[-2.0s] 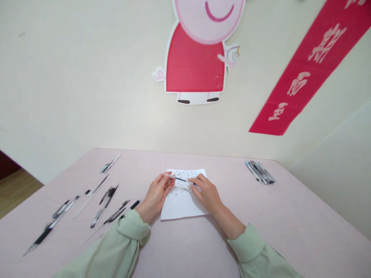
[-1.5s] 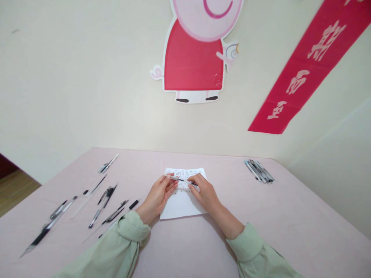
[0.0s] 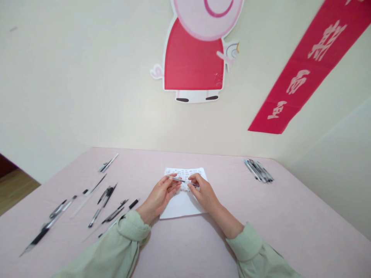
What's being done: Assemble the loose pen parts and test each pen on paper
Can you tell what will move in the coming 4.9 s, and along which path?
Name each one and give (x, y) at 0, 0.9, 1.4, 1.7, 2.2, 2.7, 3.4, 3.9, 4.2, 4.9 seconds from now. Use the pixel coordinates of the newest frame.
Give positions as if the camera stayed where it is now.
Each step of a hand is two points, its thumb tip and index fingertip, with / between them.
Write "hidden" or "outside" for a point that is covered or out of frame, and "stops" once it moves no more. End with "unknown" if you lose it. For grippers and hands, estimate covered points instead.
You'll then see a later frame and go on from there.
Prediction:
right hand: (190, 185)/(188, 180) (190, 185)/(190, 181) (190, 185)/(189, 184) (190, 184)/(190, 187) (188, 187)/(186, 187) (187, 189)/(184, 188) (187, 189)/(187, 188) (188, 187)/(187, 192) (187, 188)/(187, 189) (188, 184)/(186, 192)

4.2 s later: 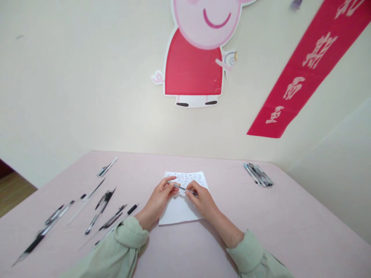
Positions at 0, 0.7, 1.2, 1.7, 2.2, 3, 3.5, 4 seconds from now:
left hand: (176, 182)/(176, 178) (173, 180)/(178, 179) (169, 180)/(173, 178) (169, 180)/(174, 177) (170, 181)/(176, 178) (173, 181)/(178, 177) stops
right hand: (187, 193)/(187, 193) (188, 189)/(186, 197) (188, 194)/(189, 188) (191, 186)/(190, 195) (187, 191)/(186, 190) stops

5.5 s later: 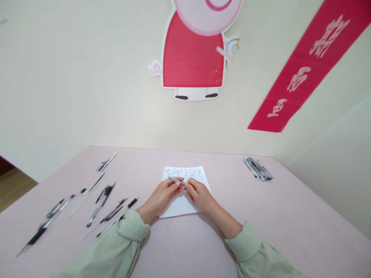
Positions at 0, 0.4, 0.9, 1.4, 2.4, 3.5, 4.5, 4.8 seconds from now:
clear black-ink gel pen: (182, 184) (182, 184) (185, 183) (184, 184) (182, 176) (184, 175) stops
left hand: (181, 182)/(183, 179) (180, 179)/(181, 181) (174, 174)/(180, 176) (173, 175)/(179, 176) (167, 174)/(173, 173) (171, 175)/(175, 172) stops
right hand: (186, 184)/(187, 191) (184, 187)/(186, 190) (185, 187)/(188, 187) (184, 187)/(186, 190) (194, 178)/(189, 173) (197, 175)/(191, 172) stops

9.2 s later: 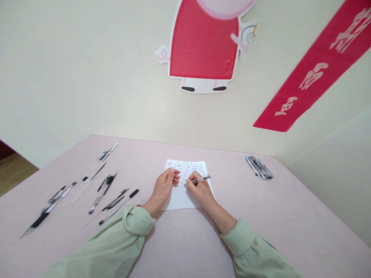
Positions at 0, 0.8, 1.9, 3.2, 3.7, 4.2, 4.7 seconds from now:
clear black-ink gel pen: (197, 181) (197, 181) (200, 180) (195, 173) (190, 171) (261, 166) (260, 166)
left hand: (176, 168)/(180, 174) (175, 168)/(180, 174) (175, 168)/(179, 174) (182, 183)/(182, 184) (179, 175)/(180, 175) (178, 173)/(178, 170) (179, 175)/(182, 175)
right hand: (189, 181)/(190, 184) (189, 182)/(190, 185) (192, 181)/(193, 184) (207, 163)/(199, 166) (201, 170)/(199, 170) (261, 168)/(262, 168) (265, 172)/(265, 170)

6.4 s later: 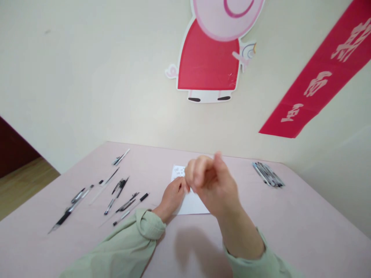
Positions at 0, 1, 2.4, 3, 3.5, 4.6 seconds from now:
clear pen barrel: (122, 157) (122, 158) (171, 173) (173, 172) (194, 185) (195, 189)
thin pen refill: hidden hidden hidden (164, 196) (186, 183) (185, 186)
right hand: (216, 157)/(195, 185) (183, 172)/(179, 177) (178, 177)/(173, 178) (183, 172)/(179, 175) (199, 166)/(194, 164) (196, 180)/(193, 181)

